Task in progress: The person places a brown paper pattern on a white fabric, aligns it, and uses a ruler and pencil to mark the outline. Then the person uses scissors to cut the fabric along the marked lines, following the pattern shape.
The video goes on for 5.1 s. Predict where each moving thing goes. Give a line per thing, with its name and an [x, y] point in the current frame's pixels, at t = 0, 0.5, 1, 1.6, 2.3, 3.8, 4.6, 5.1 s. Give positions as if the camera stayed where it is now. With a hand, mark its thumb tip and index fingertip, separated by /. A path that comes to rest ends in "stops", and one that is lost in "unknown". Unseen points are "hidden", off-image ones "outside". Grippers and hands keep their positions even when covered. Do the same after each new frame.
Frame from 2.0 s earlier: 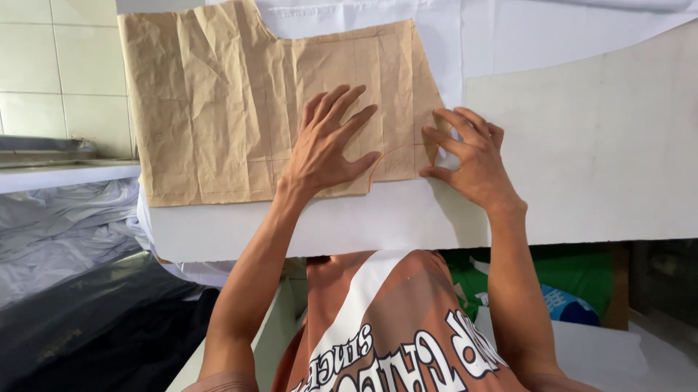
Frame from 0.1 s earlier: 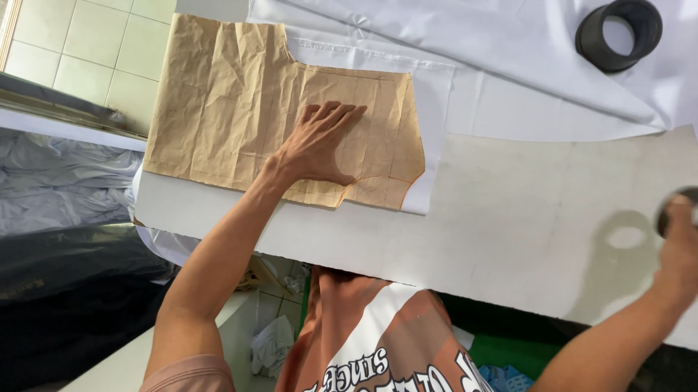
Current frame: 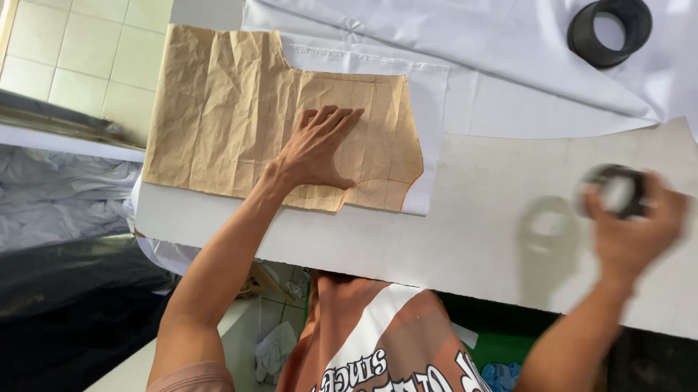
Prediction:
small dark metal ring weight: [616, 194] [369, 150] [369, 149] [367, 149] [295, 134] [317, 144] stops
left hand: [350, 187]/[362, 112] [344, 187]/[355, 109] [324, 174]/[331, 106] [293, 176]/[298, 112] [285, 172]/[284, 83] [459, 279]/[453, 273] [619, 267]/[583, 255] [645, 264]/[603, 248]
right hand: [585, 194]/[635, 175] [349, 166]/[377, 128] [352, 168]/[374, 129] [347, 167]/[371, 128] [283, 157]/[299, 114] [553, 226]/[554, 219] outside outside

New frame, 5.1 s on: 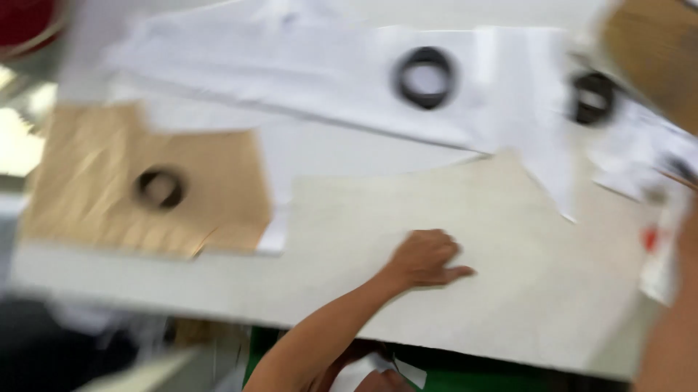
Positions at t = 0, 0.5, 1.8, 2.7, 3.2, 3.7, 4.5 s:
yellow ruler: hidden hidden [134, 177] [166, 191] [160, 185] [169, 182] [166, 178]
yellow pencil with red eraser: hidden hidden hidden hidden [250, 307] [291, 279] [276, 220]
left hand: [473, 272]/[444, 258] [447, 253]/[440, 259] [162, 162]/[167, 148] [195, 213]/[204, 156] [188, 213]/[190, 154] [190, 221]/[194, 160] [185, 220]/[192, 165]

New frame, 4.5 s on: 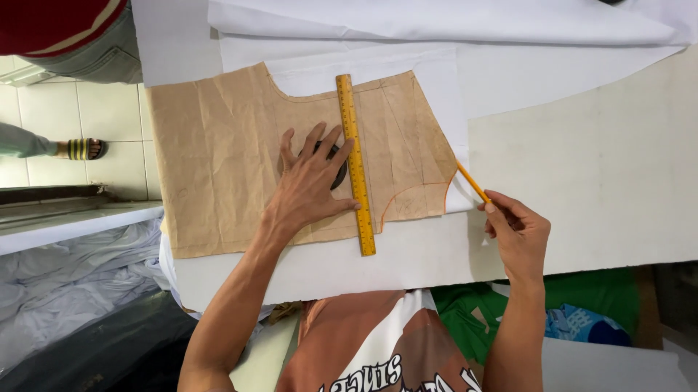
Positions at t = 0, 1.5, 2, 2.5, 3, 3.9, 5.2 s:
yellow ruler: [356, 166] [358, 152] stops
yellow pencil with red eraser: [473, 184] [457, 147] [451, 148] [446, 145] [444, 145] [428, 139] [420, 140]
right hand: [487, 206]/[487, 194] [438, 141]/[437, 128] [429, 140]/[430, 125] [427, 140]/[430, 126] [427, 140]/[429, 123] [404, 131]/[409, 112] [401, 132]/[400, 113]

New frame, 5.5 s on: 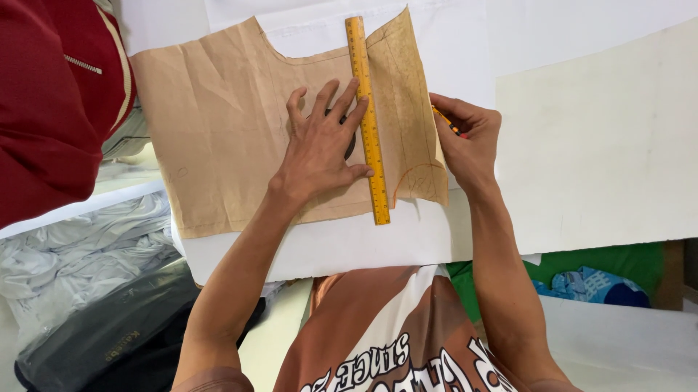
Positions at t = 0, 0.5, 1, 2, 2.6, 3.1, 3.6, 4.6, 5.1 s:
yellow ruler: [368, 121] [367, 118] [368, 119] [388, 117] [435, 120] [437, 122] [580, 121] outside outside
yellow pencil with red eraser: [445, 121] [464, 172] [466, 248] [495, 256] [494, 218] [469, 209] [563, 246] outside outside
brown paper pattern: [294, 131] [290, 128] [294, 116] stops
left hand: [371, 174]/[365, 103] [375, 175]/[364, 101] [373, 174]/[363, 103] [400, 167]/[381, 95] [443, 164]/[433, 92] [347, 120]/[332, 97] [392, 158]/[392, 144] [603, 196]/[613, 188] outside
right hand: [420, 111]/[422, 89] [441, 161]/[434, 152] [473, 252]/[455, 246] [475, 219]/[506, 247] [478, 214]/[493, 235] [446, 213]/[462, 220] [545, 229]/[544, 238] outside outside

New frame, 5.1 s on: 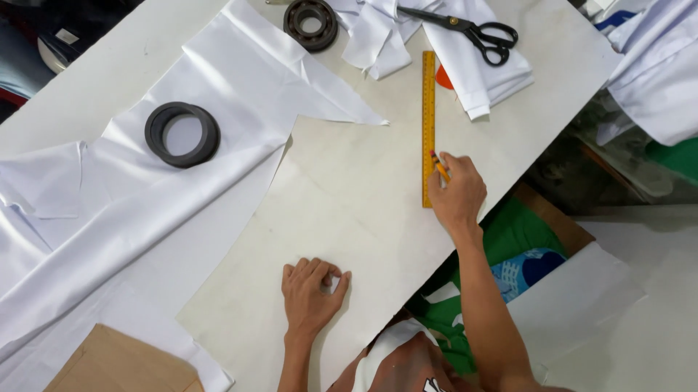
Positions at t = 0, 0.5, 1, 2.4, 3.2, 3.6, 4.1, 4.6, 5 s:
yellow pencil with red eraser: [441, 168] [416, 110] [416, 110] hidden hidden hidden hidden hidden hidden
black tailor scissors: [467, 28] [455, 27] [460, 27] outside outside outside outside outside outside
left hand: [346, 272]/[334, 283] [344, 276]/[333, 287] [347, 270]/[335, 280] outside outside outside outside stops
right hand: [438, 172]/[441, 154] [494, 49]/[481, 25] [501, 50]/[477, 12] outside outside outside outside outside outside

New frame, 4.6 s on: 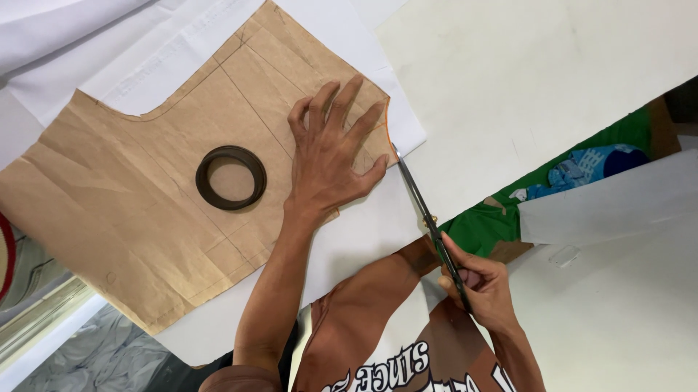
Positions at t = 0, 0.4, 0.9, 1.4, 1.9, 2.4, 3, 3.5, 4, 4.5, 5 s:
black tailor scissors: [434, 231] [428, 225] [426, 225] [418, 219] [408, 213] [405, 213] [398, 208] [393, 203] [387, 201] [415, 243] [516, 182]
left hand: [383, 156]/[381, 110] [377, 155]/[383, 108] [377, 148]/[386, 105] [369, 139]/[389, 102] [372, 139]/[391, 101] [371, 139]/[391, 103] [372, 139]/[392, 102] [374, 137]/[392, 103] [376, 136]/[391, 102] [369, 149]/[382, 102] [367, 140]/[378, 104]
right hand: [438, 279]/[443, 235] [428, 274]/[438, 229] [426, 273]/[436, 230] [416, 271]/[429, 227] [404, 266]/[417, 223] [398, 265]/[413, 224] [382, 263]/[407, 222] [376, 257]/[402, 220] [368, 256]/[394, 221] [405, 290]/[418, 252] [526, 239]/[532, 189]

